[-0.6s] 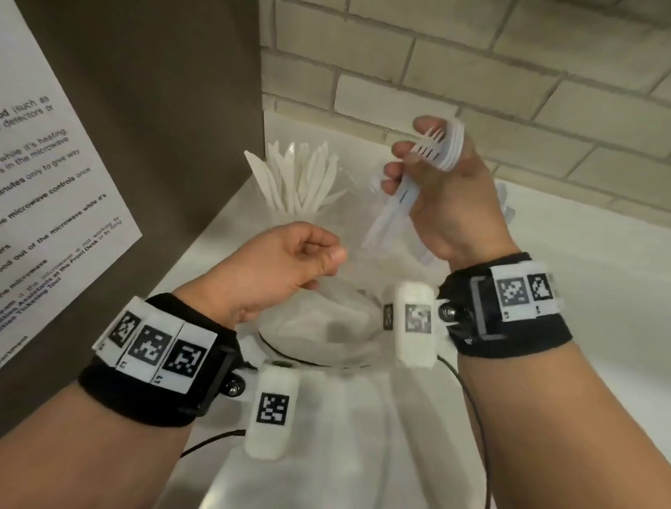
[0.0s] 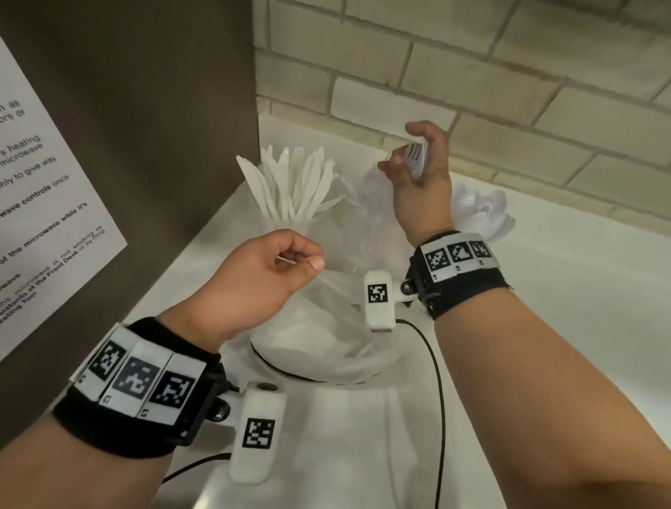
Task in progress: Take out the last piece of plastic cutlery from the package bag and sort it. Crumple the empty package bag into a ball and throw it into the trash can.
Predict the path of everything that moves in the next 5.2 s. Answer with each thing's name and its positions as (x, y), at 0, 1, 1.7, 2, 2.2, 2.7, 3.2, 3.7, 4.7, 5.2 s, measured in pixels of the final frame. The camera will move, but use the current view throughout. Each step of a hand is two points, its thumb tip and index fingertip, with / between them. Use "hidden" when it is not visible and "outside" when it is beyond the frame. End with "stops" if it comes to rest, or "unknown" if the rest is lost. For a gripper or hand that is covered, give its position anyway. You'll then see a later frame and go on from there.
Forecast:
frosted plastic bag with black zipper: (323, 327) (355, 338) (310, 323) (333, 280) (341, 300) (353, 300) (347, 289) (338, 311) (361, 343) (328, 287)
left hand: (322, 258)/(325, 252) (333, 413)/(351, 335) (312, 286)/(336, 296) (259, 253)/(278, 257) (301, 279)/(296, 256) (284, 268)/(286, 245) (296, 354)/(301, 277) (263, 284)/(274, 259) (300, 381)/(359, 363) (330, 280)/(325, 273)
right hand: (398, 160)/(408, 129) (441, 299)/(412, 275) (332, 294)/(337, 291) (404, 295)/(409, 279) (392, 275)/(396, 262) (448, 274)/(426, 274) (398, 312)/(433, 258) (425, 308)/(422, 276) (402, 322)/(408, 273) (300, 381)/(315, 344)

